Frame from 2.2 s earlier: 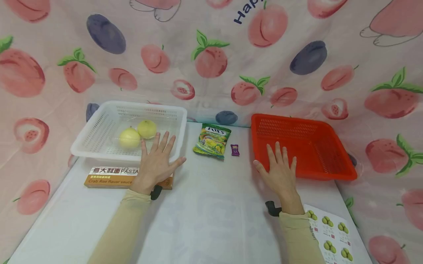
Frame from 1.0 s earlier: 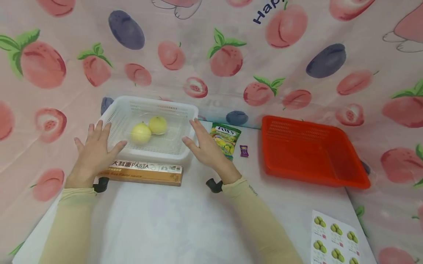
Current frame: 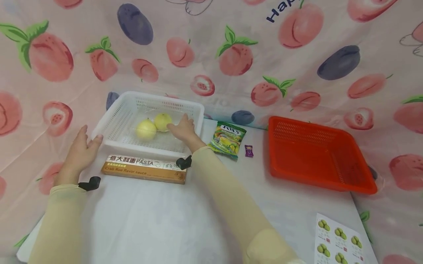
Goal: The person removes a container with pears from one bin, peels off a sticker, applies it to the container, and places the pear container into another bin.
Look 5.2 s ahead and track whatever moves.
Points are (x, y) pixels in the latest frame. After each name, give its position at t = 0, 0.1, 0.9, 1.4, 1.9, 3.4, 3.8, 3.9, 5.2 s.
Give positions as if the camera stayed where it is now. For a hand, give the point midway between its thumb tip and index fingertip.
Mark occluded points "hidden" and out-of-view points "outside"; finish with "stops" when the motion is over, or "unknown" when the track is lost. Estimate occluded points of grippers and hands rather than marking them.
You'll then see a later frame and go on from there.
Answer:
clear plastic container with two pears: (159, 128) (159, 128) (156, 127) (156, 127) (159, 121) (240, 155) (238, 177) (237, 180) (235, 183)
left hand: (95, 130) (96, 129) (106, 129) (106, 129) (107, 129) (107, 130) (107, 130) (107, 129) (95, 129)
right hand: (180, 118) (181, 118) (184, 121) (184, 119) (190, 112) (274, 149) (274, 169) (273, 173) (266, 176)

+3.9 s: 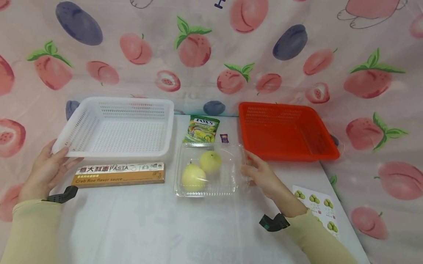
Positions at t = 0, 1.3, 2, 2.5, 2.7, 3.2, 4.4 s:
left hand: (69, 140) (52, 141) (94, 137) (133, 151) (146, 160) (164, 174) (177, 178)
right hand: (244, 157) (239, 161) (242, 163) (274, 166) (290, 168) (306, 183) (300, 194)

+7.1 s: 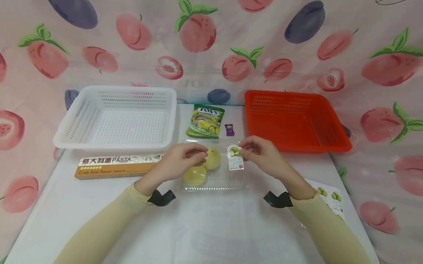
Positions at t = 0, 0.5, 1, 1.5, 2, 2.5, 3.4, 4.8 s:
white pear label sticker: (235, 158) (218, 154) (215, 155) stops
left hand: (207, 154) (213, 151) (211, 152) (209, 155) (209, 155) (208, 154) (179, 158) (184, 161)
right hand: (241, 150) (224, 145) (221, 146) (219, 149) (218, 149) (218, 151) (300, 134) (341, 135)

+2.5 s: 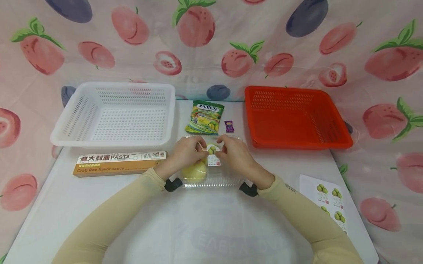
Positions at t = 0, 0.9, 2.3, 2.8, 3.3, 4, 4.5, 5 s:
clear plastic container with two pears: (213, 163) (213, 163) (213, 163) (213, 162) (225, 150) (277, 104) (298, 100) (297, 112)
white pear label sticker: (213, 155) (214, 155) (214, 155) (214, 156) (226, 143) (277, 93) (299, 96) (299, 105)
left hand: (208, 152) (178, 156) (183, 159) (184, 159) (191, 143) (243, 95) (269, 96) (274, 104)
right hand: (217, 148) (301, 131) (343, 131) stops

